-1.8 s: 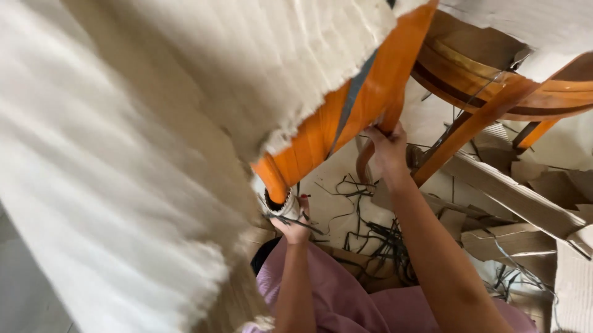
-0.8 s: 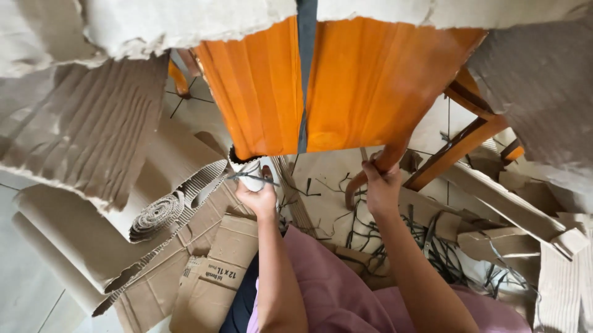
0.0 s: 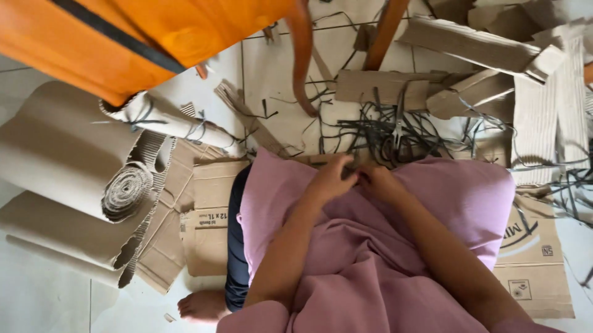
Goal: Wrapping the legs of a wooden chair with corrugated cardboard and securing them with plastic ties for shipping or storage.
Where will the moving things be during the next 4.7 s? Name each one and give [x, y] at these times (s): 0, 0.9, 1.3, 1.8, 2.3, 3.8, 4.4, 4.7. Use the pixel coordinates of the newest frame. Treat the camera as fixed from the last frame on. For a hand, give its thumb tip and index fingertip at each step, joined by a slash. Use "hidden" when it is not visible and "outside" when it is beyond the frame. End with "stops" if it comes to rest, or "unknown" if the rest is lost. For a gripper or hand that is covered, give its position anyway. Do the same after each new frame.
corrugated cardboard strip: [382, 90] [382, 90] [382, 90] [382, 90] [382, 90] [390, 93] [366, 121] [316, 148]
dark plastic tie: [354, 166] [350, 161] [344, 141] [338, 138] [338, 149] [378, 131] [395, 108] [335, 130]
left hand: [356, 176]/[351, 158] [345, 175]/[344, 165] [348, 140]/[347, 136] [328, 128]/[338, 128] [320, 130]/[331, 133] [380, 126]/[387, 126] [375, 133]/[354, 101] [358, 163]/[335, 133]
right hand: [358, 177]/[353, 173] [355, 155]/[349, 141] [355, 153]/[353, 145] [373, 142]/[369, 125] [359, 156]/[352, 158] [388, 89]/[390, 78] [388, 94]/[386, 85] [327, 124]/[324, 105]

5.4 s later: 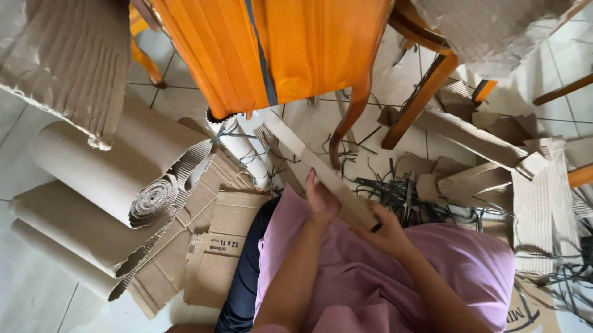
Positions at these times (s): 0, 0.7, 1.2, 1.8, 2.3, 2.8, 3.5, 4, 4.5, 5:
corrugated cardboard strip: [320, 171] [346, 172] [366, 131] [351, 110] [348, 119] [348, 120] [344, 123] [346, 124] [350, 120] [354, 109]
dark plastic tie: [376, 227] [381, 186] [404, 160] [365, 125] [361, 111] [398, 118] [398, 91] [372, 120] [362, 117] [349, 125]
left hand: [311, 166]/[328, 164] [329, 170]/[314, 180] [341, 145]/[343, 141] [346, 106]/[343, 101] [345, 102]/[349, 109] [342, 101]/[345, 112] [343, 106]/[347, 114] [343, 106]/[344, 107] [345, 104]/[338, 96] [342, 116]/[355, 113]
right hand: [351, 230]/[363, 202] [364, 186]/[369, 181] [379, 143]/[410, 121] [355, 113]/[376, 89] [353, 113]/[367, 87] [400, 125]/[391, 115] [404, 92]/[405, 88] [371, 98]/[368, 90] [351, 108]/[354, 93] [349, 103]/[358, 98]

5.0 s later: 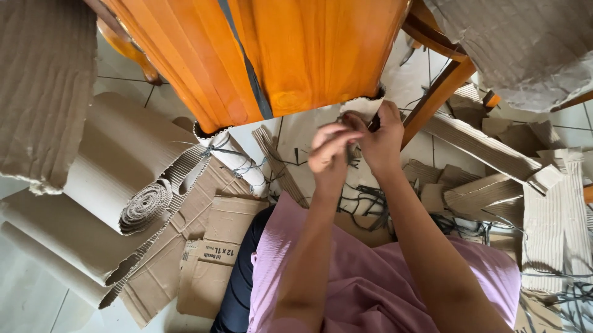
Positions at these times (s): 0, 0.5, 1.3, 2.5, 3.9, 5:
corrugated cardboard strip: [359, 122] [363, 133] [365, 138] [398, 127] [371, 133] [371, 133]
dark plastic tie: [354, 139] [380, 119] [372, 151] [358, 122] [344, 108] [357, 118]
left hand: [347, 132]/[361, 129] [377, 119]/[379, 111] [368, 118]/[381, 117] [374, 111]/[378, 114] [358, 116]/[338, 120] [344, 129]/[348, 124]
right hand: [354, 114]/[364, 107] [383, 126]/[382, 123] [377, 195]/[374, 198] [375, 109]/[373, 102] [369, 117]/[362, 113] [361, 118]/[360, 117]

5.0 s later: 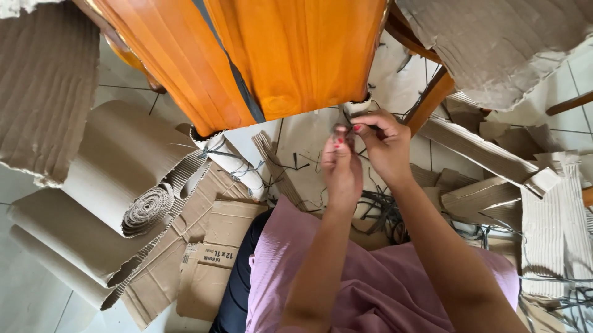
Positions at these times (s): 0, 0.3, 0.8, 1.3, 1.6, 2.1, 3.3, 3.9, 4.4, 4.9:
dark plastic tie: [349, 123] [341, 116] [344, 115] [361, 113] [364, 117] [359, 114] [363, 126] [356, 125] [355, 124] [356, 119]
left hand: [337, 133]/[341, 129] [317, 118]/[321, 121] [314, 115]/[325, 117] [351, 115]/[360, 119] [363, 114]/[364, 115] [357, 118]/[359, 122] [356, 124]/[361, 122] [346, 130]/[355, 128] [351, 125]/[352, 123] [332, 143]/[330, 125]
right hand: [354, 123]/[352, 121] [365, 120]/[366, 115] [380, 103]/[379, 102] [379, 113]/[384, 110] [358, 126]/[361, 125] [366, 110]/[364, 106] [360, 122]/[360, 120] [362, 124]/[362, 123] [358, 129]/[362, 124] [384, 157]/[387, 157]

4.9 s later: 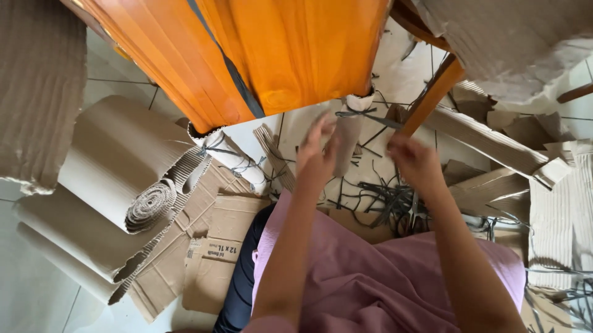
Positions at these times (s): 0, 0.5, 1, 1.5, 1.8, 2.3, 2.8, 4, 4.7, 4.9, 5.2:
dark plastic tie: hidden [371, 221] [365, 222] [358, 211] [367, 210] [366, 188] [367, 159] [330, 151] [345, 163] [348, 164] [354, 160]
left hand: [335, 139]/[333, 120] [377, 267]/[377, 250] [369, 242]/[365, 229] [354, 221]/[358, 215] [358, 214]/[361, 216] [352, 192]/[350, 194] [327, 176]/[326, 171] [307, 150]/[312, 144] [337, 166]/[346, 164] [327, 162]/[340, 154] [338, 155]/[349, 154]
right hand: [388, 152]/[392, 152] [384, 229]/[380, 226] [381, 220]/[376, 213] [376, 213]/[373, 212] [370, 214]/[369, 204] [391, 193]/[387, 193] [413, 147]/[414, 145] [364, 148]/[361, 143] [343, 166]/[335, 172] [347, 165]/[337, 164] [361, 171]/[359, 163]

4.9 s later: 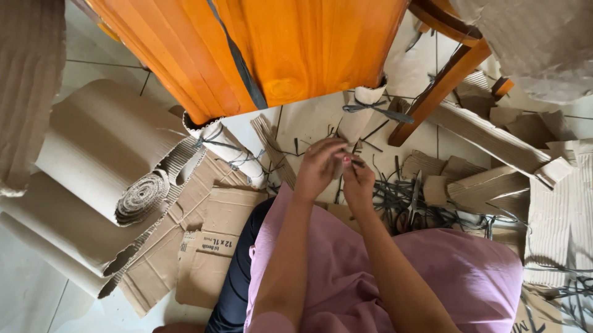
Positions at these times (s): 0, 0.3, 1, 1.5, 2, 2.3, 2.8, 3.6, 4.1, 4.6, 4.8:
dark plastic tie: [350, 155] [357, 152] [343, 145] [335, 135] [341, 146] [341, 146] [341, 141] [346, 138] [358, 137] [343, 139] [341, 138]
left hand: [329, 153]/[343, 145] [341, 146]/[352, 146] [342, 146]/[345, 153] [337, 143]/[332, 132] [338, 147]/[347, 155] [334, 151]/[337, 150] [307, 138]/[314, 137] [338, 138]/[345, 139] [348, 140]/[353, 134] [343, 141]/[345, 146] [338, 142]/[343, 144]
right hand: [349, 157]/[338, 155] [364, 163]/[361, 154] [348, 154]/[346, 150] [348, 147]/[349, 151] [351, 152]/[349, 151] [353, 153]/[349, 151] [367, 138]/[368, 139] [371, 141]/[372, 144] [350, 147]/[354, 144] [358, 143]/[353, 141] [356, 144]/[354, 143]

